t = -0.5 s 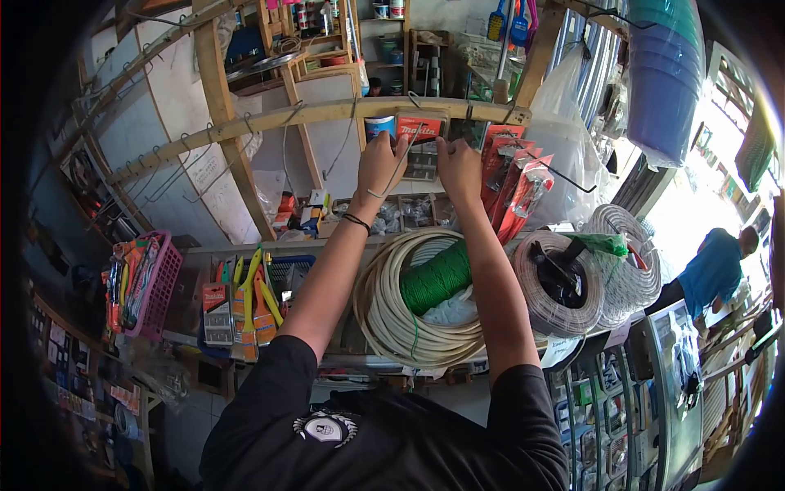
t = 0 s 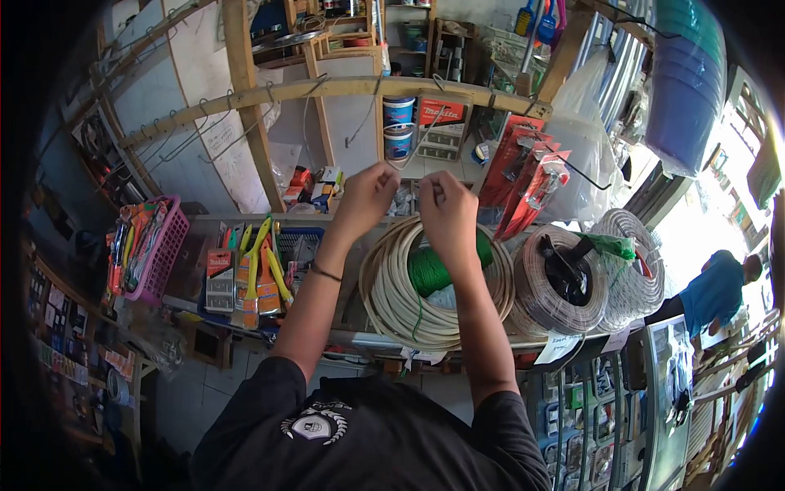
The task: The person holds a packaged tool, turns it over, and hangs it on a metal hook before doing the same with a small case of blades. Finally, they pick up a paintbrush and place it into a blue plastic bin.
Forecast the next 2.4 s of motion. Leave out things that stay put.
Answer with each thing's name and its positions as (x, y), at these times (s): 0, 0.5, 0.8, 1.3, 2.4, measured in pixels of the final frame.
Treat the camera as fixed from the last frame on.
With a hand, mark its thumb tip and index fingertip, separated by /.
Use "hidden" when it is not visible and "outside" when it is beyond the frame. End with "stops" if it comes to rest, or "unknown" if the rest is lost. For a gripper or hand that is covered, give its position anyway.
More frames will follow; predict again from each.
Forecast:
left hand: (400, 180)/(394, 182) (258, 260)/(266, 258) (208, 270)/(213, 267) (203, 280)/(200, 267) (205, 277)/(202, 272)
right hand: (428, 182)/(429, 184) (274, 253)/(276, 251) (222, 264)/(223, 261) (216, 275)/(219, 268) (219, 284)/(233, 261)

